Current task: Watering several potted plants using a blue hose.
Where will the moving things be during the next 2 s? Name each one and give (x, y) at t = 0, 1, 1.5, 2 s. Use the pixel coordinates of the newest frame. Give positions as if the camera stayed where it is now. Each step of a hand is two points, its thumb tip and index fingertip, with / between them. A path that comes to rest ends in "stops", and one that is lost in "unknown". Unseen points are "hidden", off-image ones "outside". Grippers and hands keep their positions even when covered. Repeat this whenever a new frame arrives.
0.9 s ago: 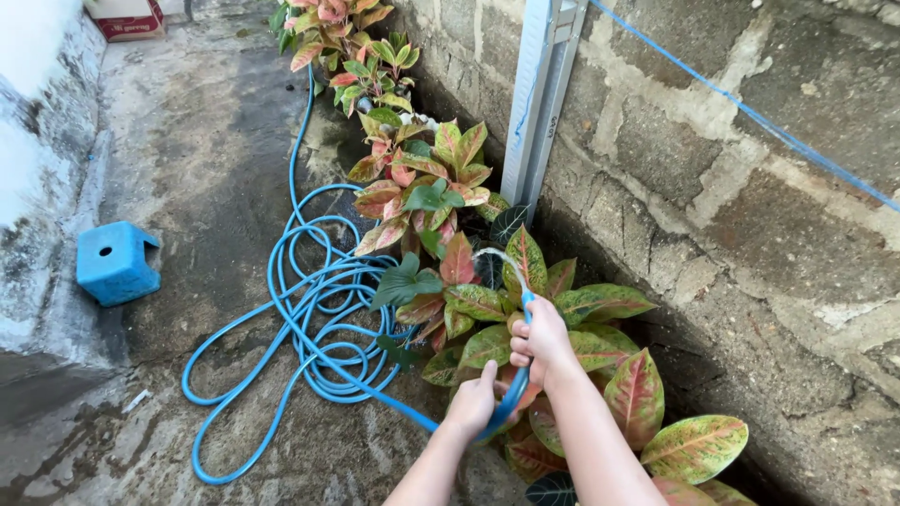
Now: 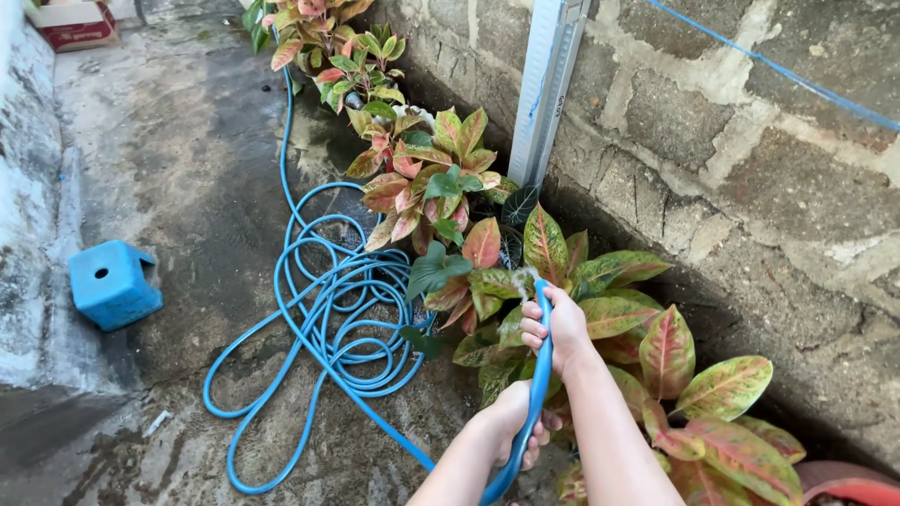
blue garden hose: (539, 382) (550, 402) stops
left hand: (543, 378)/(551, 425) (508, 341)/(519, 347) (522, 325)/(531, 328) (522, 320)/(532, 321)
right hand: (547, 285)/(542, 297) (562, 303)/(550, 294) stops

